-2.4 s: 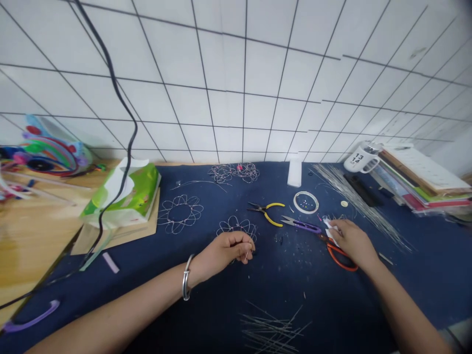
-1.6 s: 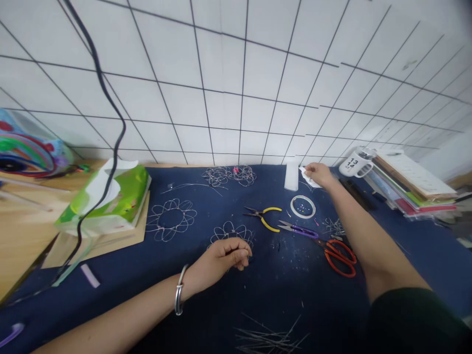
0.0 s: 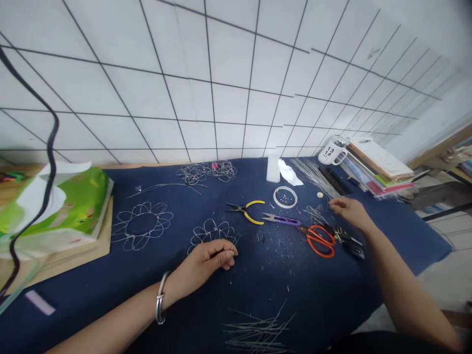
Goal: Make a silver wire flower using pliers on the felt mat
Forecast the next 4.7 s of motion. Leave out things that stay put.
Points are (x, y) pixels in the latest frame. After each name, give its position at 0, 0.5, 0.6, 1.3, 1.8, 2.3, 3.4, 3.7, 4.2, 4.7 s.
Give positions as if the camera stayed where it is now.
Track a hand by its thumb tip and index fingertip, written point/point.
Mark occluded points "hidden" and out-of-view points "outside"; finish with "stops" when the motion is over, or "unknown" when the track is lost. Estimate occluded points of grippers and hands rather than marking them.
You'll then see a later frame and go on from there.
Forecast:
short silver wire pieces: hidden hidden hidden (315, 213) (312, 200) (319, 205) (229, 239) (219, 238) (224, 232) (226, 240)
left hand: (233, 251)/(237, 255) (233, 252)/(237, 256) (233, 252)/(237, 256) (234, 252)/(237, 256) (233, 252)/(237, 256) (233, 251)/(237, 256) (220, 238)/(226, 241) (217, 234)/(222, 241) (220, 240)/(221, 246) (224, 244)/(225, 252)
right hand: (331, 209)/(329, 206) (329, 203)/(330, 200) (331, 204)/(332, 202) (317, 218)/(317, 215) (319, 206)/(316, 202) (328, 212)/(321, 203) (236, 239)/(235, 239) (227, 236)/(226, 241) (225, 246)/(228, 246) (231, 238)/(231, 241)

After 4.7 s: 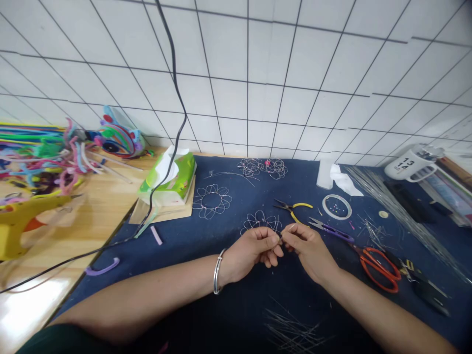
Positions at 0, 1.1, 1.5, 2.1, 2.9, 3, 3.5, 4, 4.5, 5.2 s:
short silver wire pieces: (281, 234) (282, 235) (285, 234) (285, 234) (289, 245) (289, 245) (292, 237) (286, 247) (283, 245) (289, 226)
left hand: (280, 237)/(279, 245) (283, 241)/(281, 250) (282, 243)/(279, 249) (280, 238)/(276, 245) (283, 251)/(280, 258) (284, 253)/(281, 260) (279, 235)/(285, 239) (278, 226)/(278, 227) (293, 192)/(295, 194) (294, 203)/(294, 207)
right hand: (287, 233)/(285, 236) (290, 234)/(289, 236) (299, 225)/(295, 228) (301, 225)/(296, 229) (299, 237)/(300, 235) (299, 235)/(300, 234) (302, 223)/(302, 224) (293, 230)/(291, 231) (289, 231)/(287, 232) (300, 219)/(300, 219)

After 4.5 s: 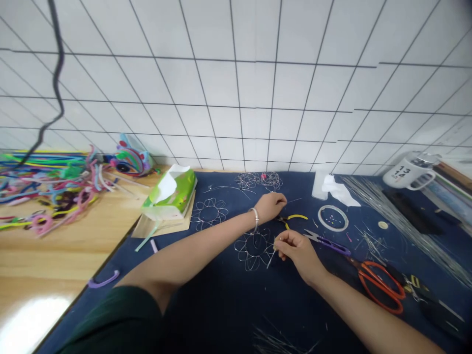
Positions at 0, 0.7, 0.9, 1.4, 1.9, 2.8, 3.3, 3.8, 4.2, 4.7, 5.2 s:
short silver wire pieces: (272, 257) (278, 238) (280, 237) (278, 243) (280, 244) (282, 242) (279, 248) (275, 246) (276, 237) (272, 235) (262, 213)
left hand: (285, 203)/(287, 205) (284, 215)/(286, 218) (278, 236)/(279, 239) (274, 250)/(276, 249) (276, 251)/(277, 252) (275, 247)/(282, 250) (275, 254)/(279, 255) (274, 252)/(274, 252) (260, 239)/(267, 242) (261, 237)/(261, 241) (249, 216)/(254, 217)
right hand: (278, 242)/(277, 244) (289, 230)/(290, 230) (287, 231)/(289, 231) (282, 238)/(283, 238) (284, 238)/(281, 237) (287, 235)/(286, 233) (285, 238)/(283, 237) (284, 238)/(282, 239) (287, 240)/(282, 234) (280, 238)/(279, 241) (270, 216)/(269, 219)

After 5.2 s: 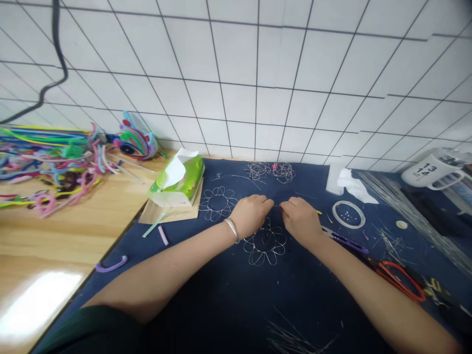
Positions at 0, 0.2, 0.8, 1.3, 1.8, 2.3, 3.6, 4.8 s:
short silver wire pieces: (277, 206) (277, 206) (277, 210) (280, 218) (282, 211) (283, 213) (286, 215) (284, 222)
left hand: (264, 208)/(268, 210) (265, 207)/(269, 209) (267, 210)/(269, 213) (273, 223)/(274, 224) (280, 219)/(279, 221) (282, 221)/(282, 223) (284, 222)/(284, 223) (286, 229)/(284, 230)

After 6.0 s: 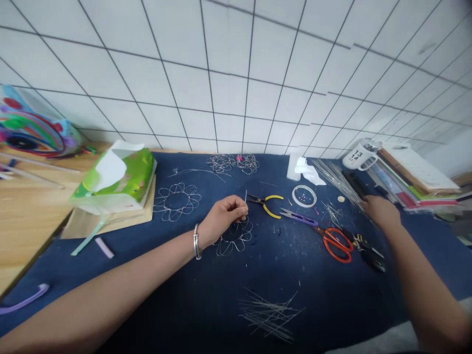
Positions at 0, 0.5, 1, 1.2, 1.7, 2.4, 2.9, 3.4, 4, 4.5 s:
short silver wire pieces: (246, 200) (247, 199) (247, 200) (248, 199) (246, 201) (234, 186) (237, 188) (235, 188) (231, 189) (218, 196)
long silver wire strand: hidden hidden hidden (378, 189) (277, 200) (239, 159) (240, 163) (241, 154) (236, 168) (220, 191)
left hand: (247, 208)/(245, 210) (248, 209)/(246, 211) (249, 209)/(246, 211) (249, 209)/(247, 211) (249, 207)/(246, 209) (236, 191)/(236, 194) (239, 195)/(240, 197) (237, 194)/(238, 196) (233, 193)/(234, 192) (222, 200)/(224, 198)

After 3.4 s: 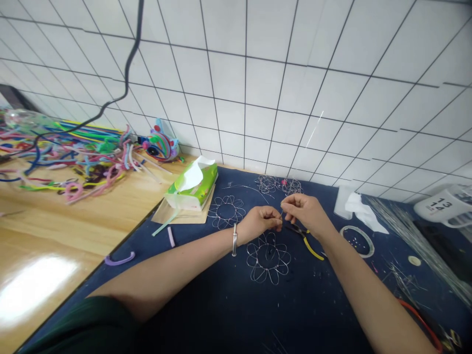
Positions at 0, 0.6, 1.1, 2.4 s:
short silver wire pieces: (282, 215) (276, 214) (264, 220) (267, 223)
long silver wire strand: (294, 184) (284, 196) (266, 215) hidden
left hand: (282, 222)/(283, 224) (275, 219)/(277, 218) (265, 224)/(267, 223) (265, 225)/(266, 226)
right hand: (285, 205)/(283, 205) (279, 210)/(276, 213) (269, 215)/(265, 218) (287, 226)/(284, 222)

